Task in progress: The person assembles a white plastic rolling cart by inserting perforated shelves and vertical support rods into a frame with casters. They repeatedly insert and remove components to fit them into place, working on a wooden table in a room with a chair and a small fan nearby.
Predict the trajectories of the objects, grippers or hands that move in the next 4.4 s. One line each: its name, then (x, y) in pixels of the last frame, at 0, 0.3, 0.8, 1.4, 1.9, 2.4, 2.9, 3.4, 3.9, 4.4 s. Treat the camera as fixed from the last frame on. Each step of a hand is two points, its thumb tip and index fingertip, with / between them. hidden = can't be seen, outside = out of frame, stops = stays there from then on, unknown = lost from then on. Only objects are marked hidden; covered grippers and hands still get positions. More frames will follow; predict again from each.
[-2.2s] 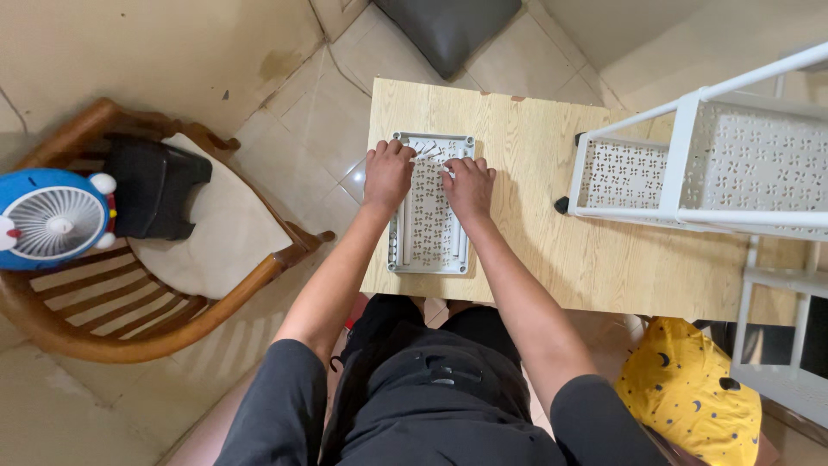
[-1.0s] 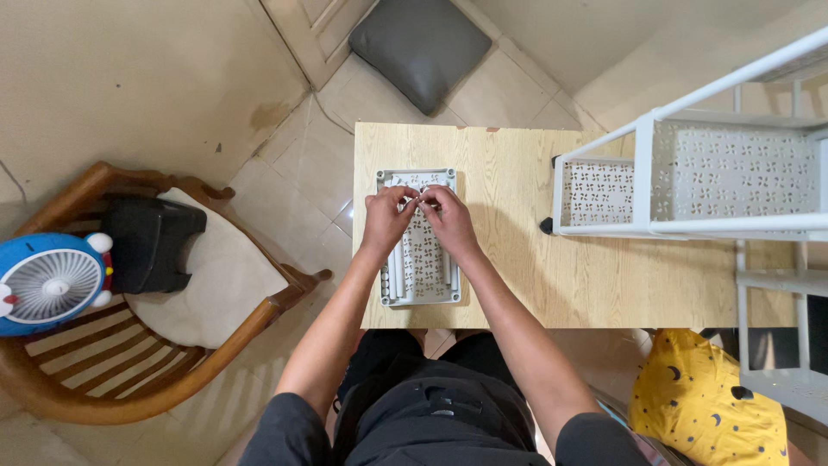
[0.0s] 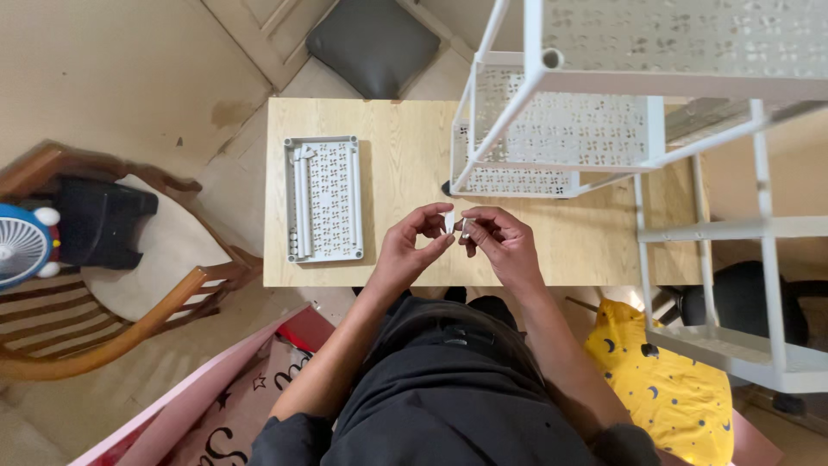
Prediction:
small white plastic hook: (449, 221) (516, 231) (632, 161) (646, 27) (646, 25) (644, 25) (650, 37) (660, 40) (657, 50) (662, 59)
small white plastic hook: (464, 228) (554, 227) (759, 150) (764, 27) (750, 28) (751, 31) (770, 34) (783, 45) (806, 54) (777, 68)
left hand: (451, 238)/(450, 208) (517, 248)/(514, 217) (620, 177)/(640, 144) (634, 48)/outside (632, 43)/outside (633, 48)/outside (636, 60)/(657, 6) (644, 65)/(672, 8) (644, 73)/(669, 22) (651, 78)/(673, 32)
right hand: (469, 226)/(466, 214) (550, 230)/(548, 219) (730, 138)/(759, 133) (754, 23)/(762, 4) (741, 19)/(749, 7) (738, 20)/(745, 16) (751, 20)/(760, 24) (763, 35)/(772, 35) (761, 49)/(762, 12) (731, 64)/(745, 35)

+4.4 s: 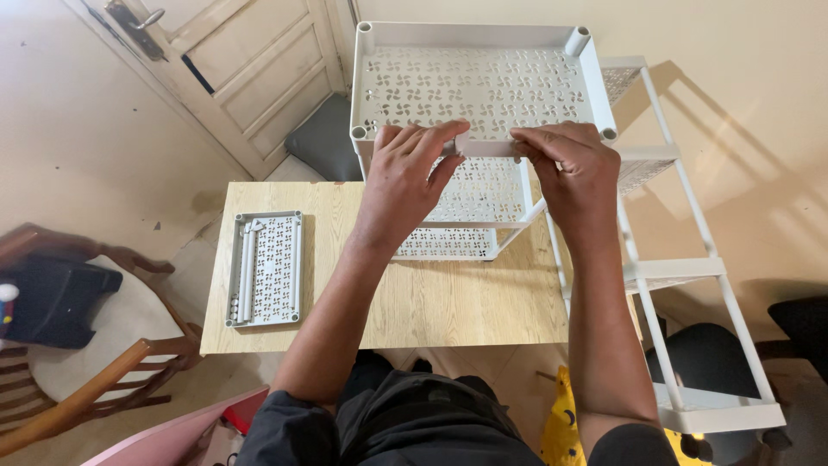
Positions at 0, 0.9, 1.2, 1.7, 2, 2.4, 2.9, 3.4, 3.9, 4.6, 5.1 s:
small white plastic hook: (458, 144) (455, 147) (454, 151) (451, 152) (449, 151) (447, 152) (447, 142) (446, 132) stops
left hand: (462, 157)/(461, 126) (453, 160)/(461, 132) (455, 169)/(458, 138) (451, 168)/(453, 140) (448, 167)/(452, 139) (448, 167)/(450, 139) (456, 172)/(463, 122) (390, 252)/(395, 223) (272, 296)/(277, 283) (210, 264)/(211, 250) (232, 243)/(241, 233)
right hand: (522, 146)/(518, 127) (521, 146)/(517, 129) (520, 146)/(519, 131) (522, 148)/(520, 133) (518, 152)/(518, 133) (522, 146)/(517, 132) (529, 143)/(524, 119) (477, 240)/(465, 231) (344, 273)/(333, 261) (269, 250)/(264, 238) (257, 241)/(252, 234)

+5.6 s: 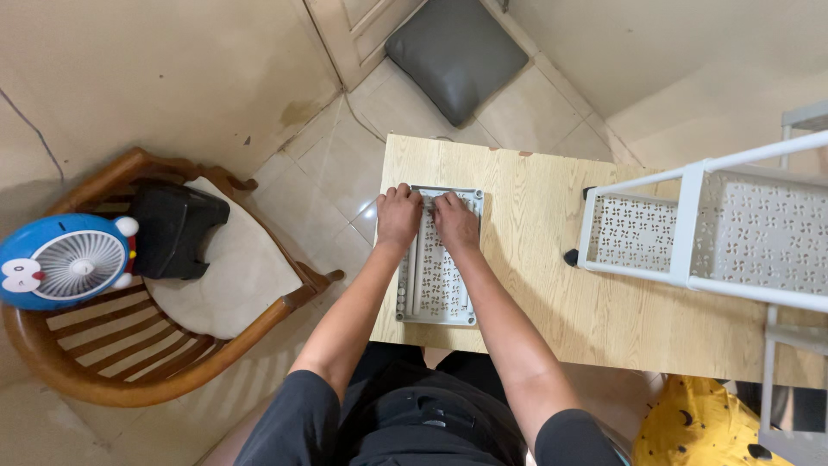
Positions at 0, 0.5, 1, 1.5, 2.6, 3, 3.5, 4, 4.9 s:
small white plastic hook: hidden (440, 211) (513, 259) (599, 295) (663, 240) (670, 240) (675, 246) (663, 239) (662, 240)
small white plastic hook: hidden (463, 214) (544, 272) (680, 304) (720, 251) (713, 248) (711, 251) (712, 251) (704, 251)
left hand: (418, 205)/(418, 202) (450, 226)/(448, 211) (537, 295)/(539, 274) (659, 354)/(656, 322) (731, 299)/(732, 282) (733, 298)/(736, 281) (742, 302)/(746, 288) (722, 294)/(723, 277) (722, 298)/(723, 282)
right hand: (438, 211)/(437, 203) (462, 230)/(469, 222) (579, 301)/(581, 292) (738, 350)/(744, 338) (786, 302)/(791, 296) (769, 297)/(774, 288) stops

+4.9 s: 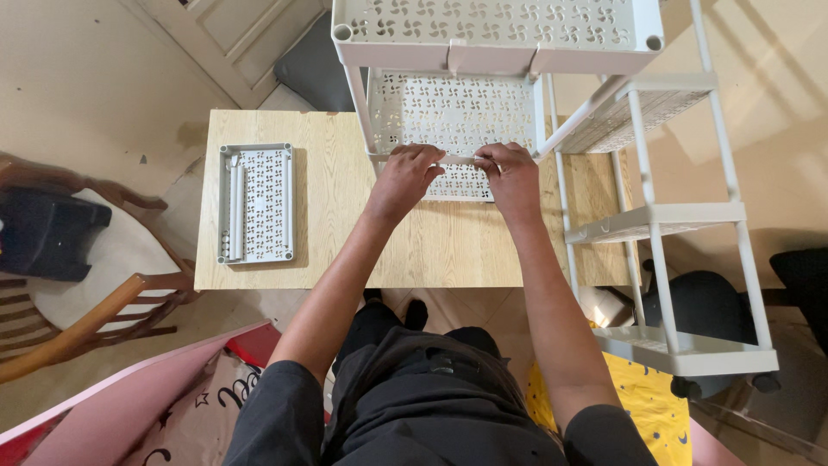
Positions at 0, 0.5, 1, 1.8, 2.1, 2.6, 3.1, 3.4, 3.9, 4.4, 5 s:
white three-tier rolling cart: (466, 100) (466, 100) (466, 100) (439, 111) (420, 151) (420, 166) (418, 169) (413, 175) stops
small white plastic hook: (440, 158) (400, 162) stops
small white plastic hook: (477, 159) (432, 161) stops
left hand: (444, 170)/(441, 156) (441, 176)/(443, 145) (368, 192)/(349, 164) (354, 167)/(349, 157) (351, 188)/(348, 194) (357, 200)/(352, 209) (356, 206)/(346, 192) (341, 228)/(334, 207) (247, 246)/(244, 228) (184, 206)/(180, 191) (210, 184)/(212, 178)
right hand: (479, 161)/(480, 153) (482, 160)/(480, 143) (536, 185)/(540, 178) (517, 177)/(518, 156) (495, 193)/(496, 175) (488, 194)/(487, 181) (486, 194)/(495, 178) (437, 208)/(435, 188) (301, 220)/(292, 205) (224, 188)/(224, 180) (226, 181)/(223, 174)

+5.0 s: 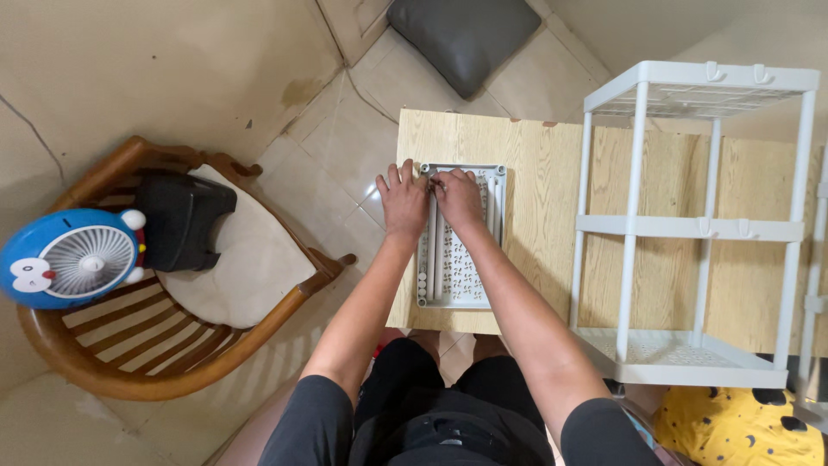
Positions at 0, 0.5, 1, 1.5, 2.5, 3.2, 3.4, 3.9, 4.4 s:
small white plastic hook: hidden hidden (472, 218) (588, 309) (671, 360) (677, 357) (674, 356) (670, 353) (662, 357)
small white plastic hook: hidden (451, 186) (491, 222) (605, 308) (718, 355) (718, 357) (718, 358) (714, 356) (701, 357)
left hand: (422, 190)/(421, 181) (434, 189)/(433, 183) (475, 234)/(465, 212) (591, 323)/(588, 296) (679, 371)/(681, 351) (684, 363)/(685, 345) (681, 363)/(683, 344) (676, 359)/(679, 342) (662, 367)/(663, 348)
right hand: (438, 188)/(434, 178) (442, 183)/(443, 180) (493, 234)/(492, 207) (603, 324)/(603, 294) (713, 363)/(723, 344) (713, 366)/(716, 346) (712, 367)/(717, 344) (707, 365)/(712, 343) (693, 368)/(707, 347)

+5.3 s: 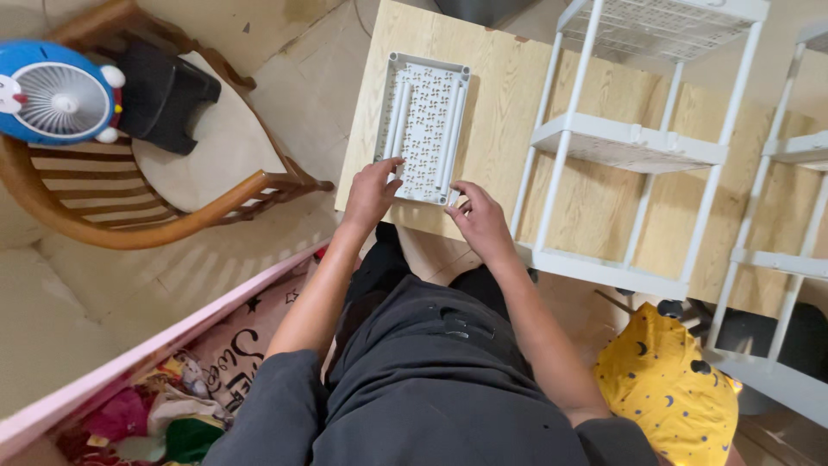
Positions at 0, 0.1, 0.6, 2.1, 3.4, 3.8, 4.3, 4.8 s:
white perforated shelf tray with rods: (422, 129) (424, 128) (416, 126) (423, 140) (427, 143) stops
small white plastic hook: (454, 198) (432, 197) (455, 190) (431, 178) (430, 184) (430, 184) (433, 183) (458, 192)
left hand: (400, 184)/(401, 161) (386, 176)/(391, 155) (385, 177)/(397, 161) (380, 179)/(383, 168) (391, 184)/(393, 176) (390, 180)/(395, 179) (404, 178)/(406, 168) (446, 197)/(446, 190)
right hand: (448, 210)/(454, 185) (424, 208)/(430, 188) (447, 200)/(456, 183) (424, 187)/(431, 173) (429, 191)/(429, 187) (429, 190)/(429, 185) (463, 187)/(460, 179) (471, 196)/(463, 188)

